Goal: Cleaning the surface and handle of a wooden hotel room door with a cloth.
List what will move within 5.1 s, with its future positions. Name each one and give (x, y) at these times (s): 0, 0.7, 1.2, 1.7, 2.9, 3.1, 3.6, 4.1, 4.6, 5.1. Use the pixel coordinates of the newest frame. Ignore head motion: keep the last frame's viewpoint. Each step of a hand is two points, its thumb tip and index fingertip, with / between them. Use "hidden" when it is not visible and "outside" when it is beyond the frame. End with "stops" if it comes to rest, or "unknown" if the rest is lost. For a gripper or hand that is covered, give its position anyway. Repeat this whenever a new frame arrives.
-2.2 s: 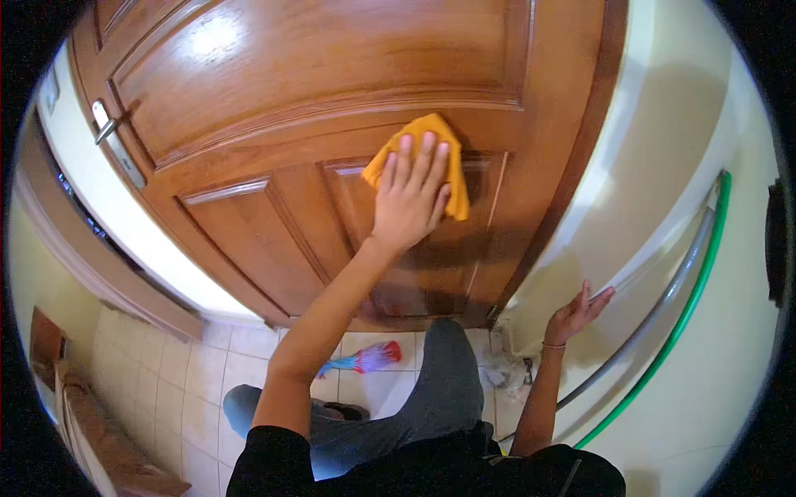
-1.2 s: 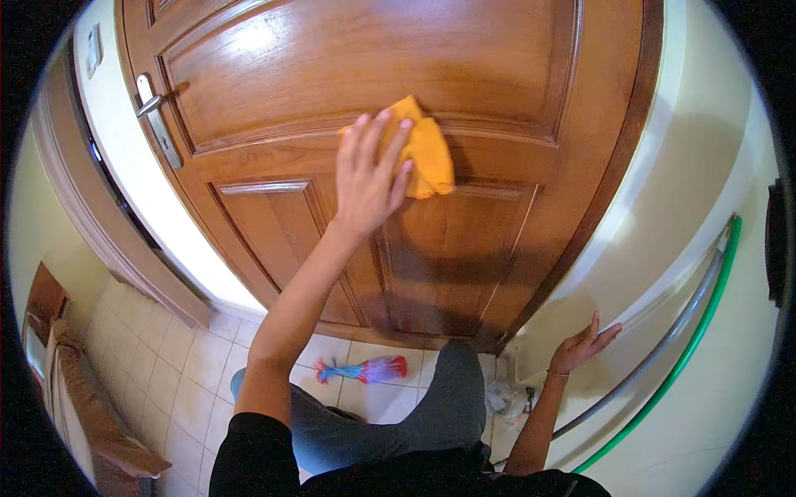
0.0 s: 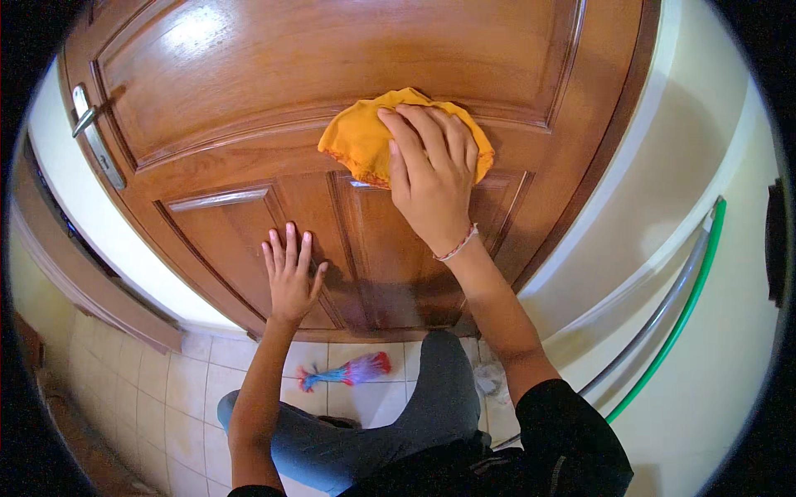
orange cleaning cloth: (400, 137) (445, 128) (506, 143) (510, 148) (540, 125) (557, 69) (568, 9) (542, 111) (562, 12) (532, 125)
right hand: (396, 146)/(388, 115) (419, 146)/(429, 101) (485, 143)/(492, 111) (499, 140)/(510, 116) (489, 140)/(541, 94) (503, 84)/(554, 38) (514, 7)/outside (489, 119)/(546, 79) (505, 13)/outside (480, 142)/(541, 99)

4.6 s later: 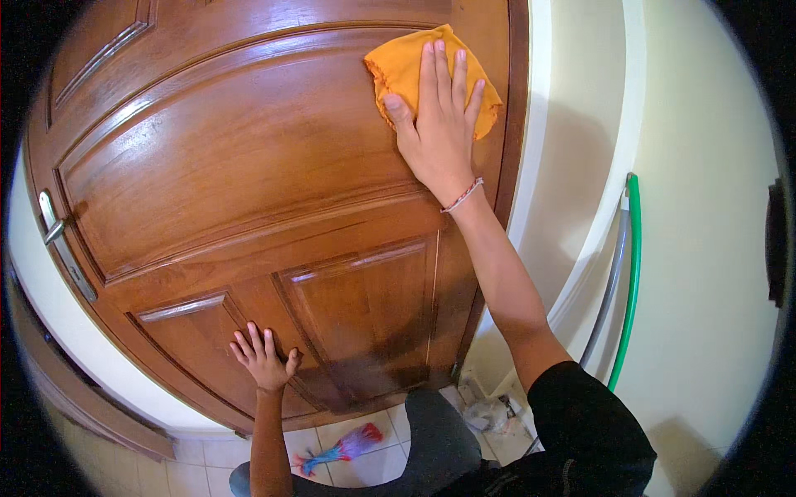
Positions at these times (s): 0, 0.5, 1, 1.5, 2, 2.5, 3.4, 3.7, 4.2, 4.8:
orange cleaning cloth: (433, 80) (430, 189) (434, 97) (436, 61) (433, 65) (414, 76) (438, 71) (436, 66) (438, 88) (431, 81)
right hand: (385, 99)/(433, 49) (388, 217)/(433, 162) (388, 114)/(434, 65) (380, 64)/(439, 23) (385, 73)/(431, 29) (382, 95)/(403, 48) (405, 81)/(432, 34) (397, 73)/(433, 25) (403, 94)/(428, 41) (400, 89)/(431, 40)

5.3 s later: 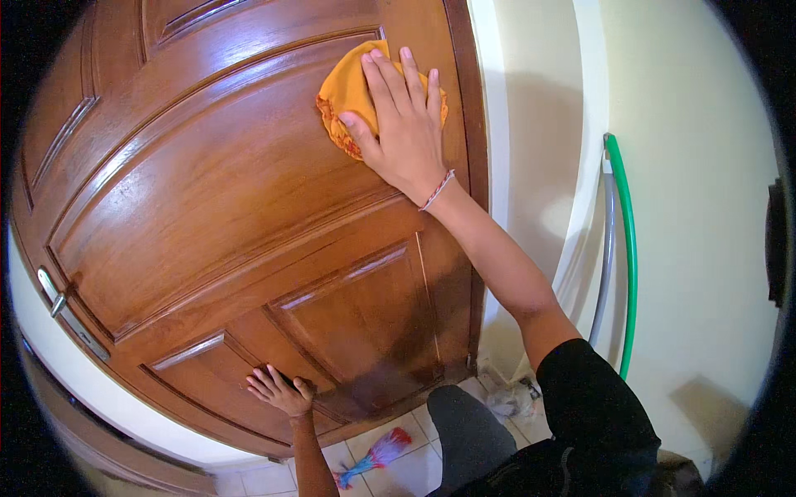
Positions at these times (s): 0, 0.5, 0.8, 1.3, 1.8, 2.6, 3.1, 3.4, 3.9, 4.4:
orange cleaning cloth: (377, 98) (379, 85) (381, 107) (377, 94) (383, 128) (393, 232) (383, 240) (328, 265) (390, 236) (378, 226)
right hand: (342, 119)/(370, 58) (335, 103)/(369, 41) (349, 124)/(377, 62) (338, 109)/(371, 45) (349, 142)/(380, 75) (380, 237)/(403, 192) (370, 212)/(393, 192) (323, 248)/(333, 218) (392, 235)/(400, 198) (365, 231)/(399, 174)

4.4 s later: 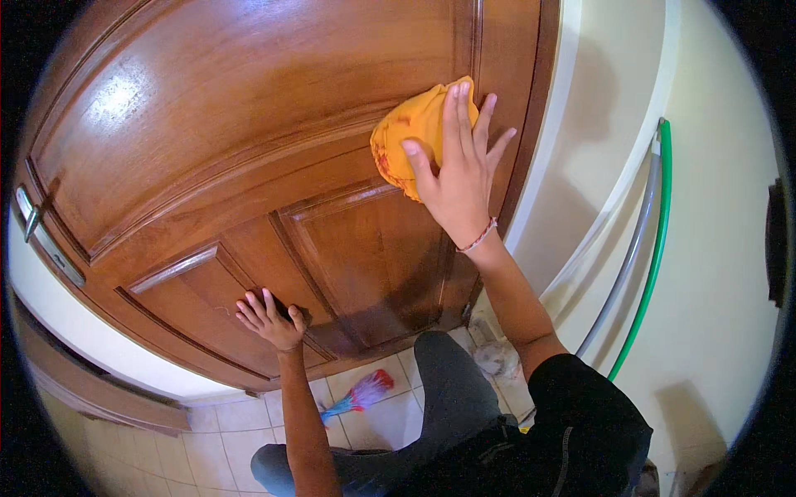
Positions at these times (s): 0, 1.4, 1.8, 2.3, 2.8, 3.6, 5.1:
orange cleaning cloth: (424, 138) (423, 35) (420, 5) (416, 39) (425, 135) (422, 27) outside
right hand: (408, 141)/(459, 87) (398, 41)/outside (395, 1)/outside (404, 38)/outside (413, 145)/(452, 83) (398, 22)/outside outside

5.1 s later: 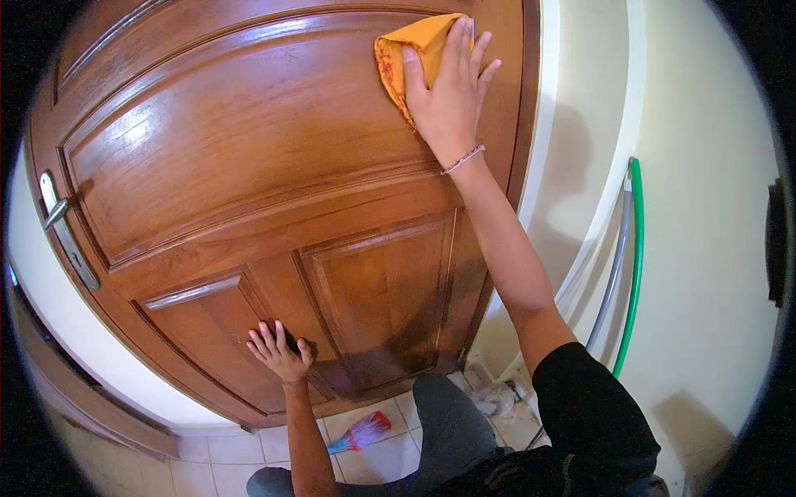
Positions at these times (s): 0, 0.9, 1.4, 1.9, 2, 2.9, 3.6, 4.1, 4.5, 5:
orange cleaning cloth: (424, 67) (243, 78) (374, 74) (394, 60) (358, 60) (433, 56) (205, 102) (417, 65) (403, 61) (240, 104)
right hand: (406, 54)/(464, 23) (214, 96)/(235, 24) (363, 73)/(372, 27) (365, 54)/(386, 23) (324, 65)/(340, 29) (424, 35)/(442, 18) (186, 112)/(187, 81) (412, 51)/(423, 32) (395, 26)/(409, 21) (204, 79)/(211, 58)

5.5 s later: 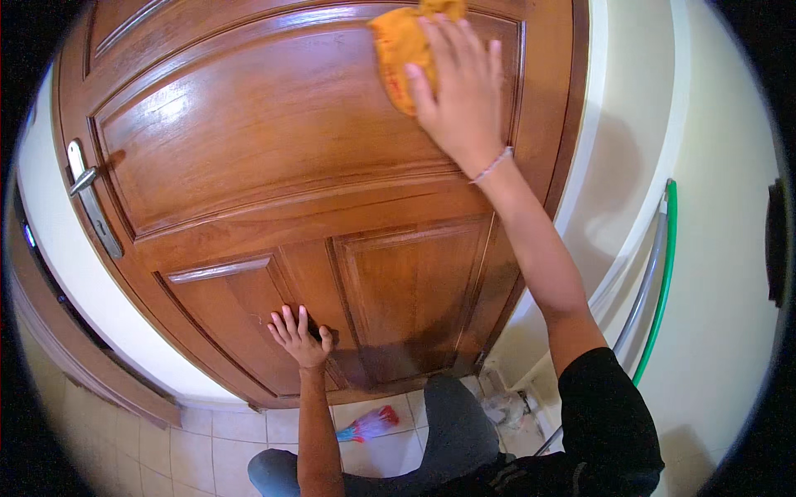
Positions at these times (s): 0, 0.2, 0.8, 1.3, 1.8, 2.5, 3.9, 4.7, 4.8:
orange cleaning cloth: (420, 57) (483, 55) (343, 107) (381, 76) (389, 105) (393, 116) (248, 71) (256, 127) (274, 138)
right hand: (411, 69)/(426, 24) (462, 64)/(488, 28) (338, 149)/(312, 101) (366, 111)/(343, 65) (391, 148)/(358, 115) (397, 154)/(365, 119) (243, 80)/(227, 46) (253, 159)/(227, 122) (269, 170)/(245, 132)

